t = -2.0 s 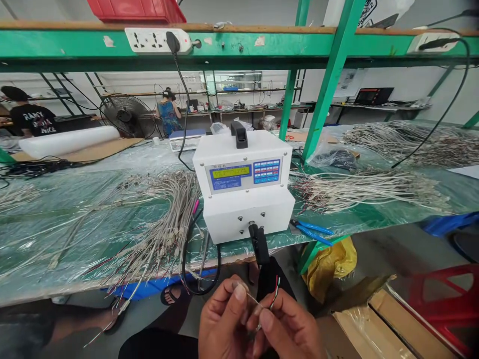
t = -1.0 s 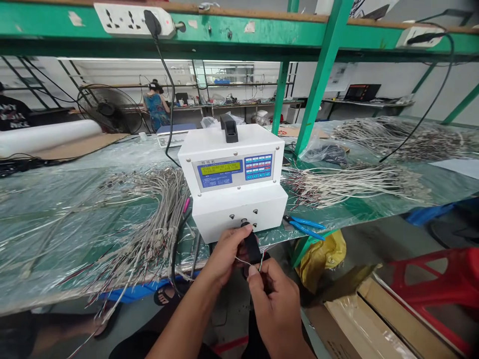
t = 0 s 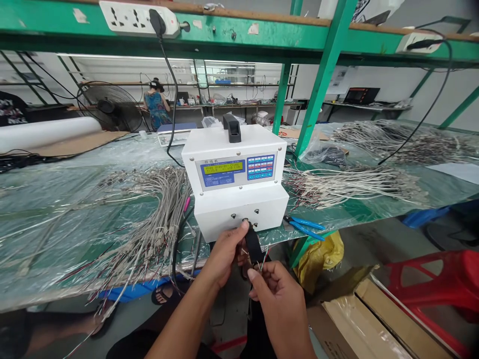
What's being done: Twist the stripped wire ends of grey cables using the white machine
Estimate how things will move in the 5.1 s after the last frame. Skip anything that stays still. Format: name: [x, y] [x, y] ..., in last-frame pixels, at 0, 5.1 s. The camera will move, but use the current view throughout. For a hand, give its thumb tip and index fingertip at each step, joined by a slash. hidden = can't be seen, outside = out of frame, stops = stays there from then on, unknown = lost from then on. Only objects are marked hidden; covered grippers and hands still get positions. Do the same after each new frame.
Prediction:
left hand: [246, 221]/[249, 245] [145, 218]/[140, 217]

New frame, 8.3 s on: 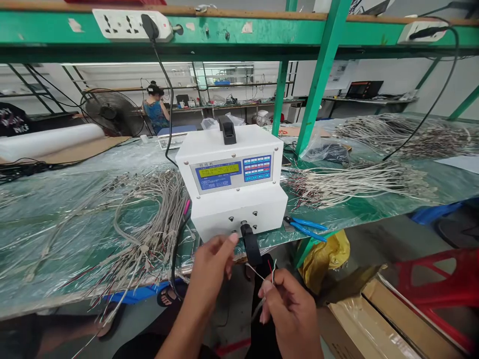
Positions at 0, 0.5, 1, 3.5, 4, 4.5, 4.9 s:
grey cable with stripped ends: [266, 296] [261, 277] [260, 277] hidden hidden hidden hidden
grey cable with stripped ends: hidden hidden hidden [272, 325] [279, 326] [254, 299] [241, 304]
left hand: [236, 234]/[232, 257] [253, 229]/[237, 246] [216, 242]/[235, 260] [268, 289]/[262, 317] [260, 290]/[261, 306] [254, 305]/[257, 286] [248, 310]/[249, 305]
right hand: [263, 281]/[266, 300] [258, 271]/[261, 290] [253, 275]/[255, 282] unknown

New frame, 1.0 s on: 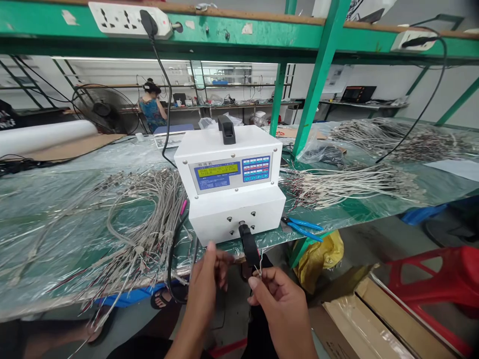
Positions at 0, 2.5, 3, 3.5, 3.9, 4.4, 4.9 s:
grey cable with stripped ends: hidden [271, 325] [278, 326] [252, 299] [240, 304] [227, 309] [242, 305]
blue-handled wire cutters: [299, 225] [299, 225] [299, 225] [299, 225] [296, 227] [316, 283] [295, 314]
left hand: [215, 242]/[233, 260] [267, 289]/[261, 317] [259, 290]/[259, 307] [253, 305]/[255, 287] [247, 311]/[248, 306] [234, 300]/[245, 273] [247, 307]/[250, 287]

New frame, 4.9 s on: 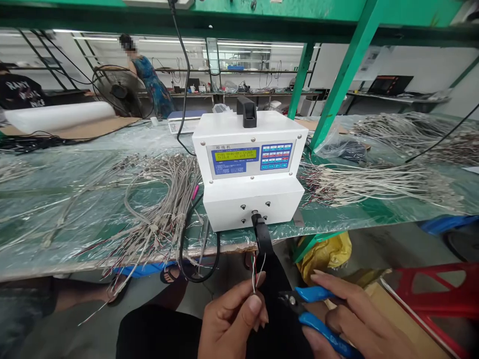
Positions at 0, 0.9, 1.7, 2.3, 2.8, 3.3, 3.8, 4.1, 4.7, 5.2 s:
grey cable with stripped ends: [254, 291] [252, 295] [248, 298] [250, 302] [257, 302] [258, 302] [252, 290] [259, 296] stops
blue-handled wire cutters: [308, 307] [297, 297] [294, 302] [297, 300] [288, 294] [287, 294] [307, 308] [301, 299] [297, 300] [297, 303]
left hand: [261, 294]/[263, 275] [253, 285]/[261, 260] [249, 287]/[262, 267] [249, 289]/[259, 272] [250, 286]/[258, 259] [253, 286]/[262, 262] [253, 288]/[257, 272] [262, 299]/[264, 276] [266, 302]/[264, 276] [270, 301]/[266, 278]
right hand: [308, 327]/[323, 329] [297, 316]/[308, 301] [299, 316]/[310, 313] [298, 320]/[306, 305] [288, 307]/[306, 317] [291, 307]/[301, 308] [307, 328]/[318, 314] [301, 315]/[313, 308] [298, 314]/[307, 307] [296, 315]/[302, 299]

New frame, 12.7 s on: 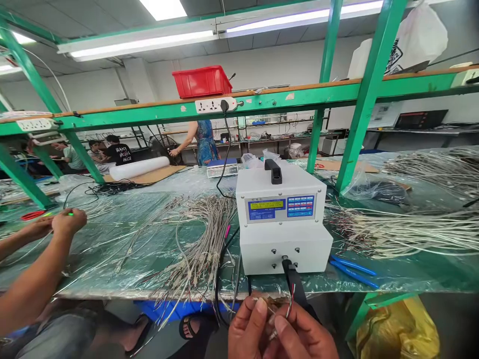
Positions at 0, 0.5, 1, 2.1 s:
grey cable with stripped ends: hidden hidden [319, 333] [305, 317]

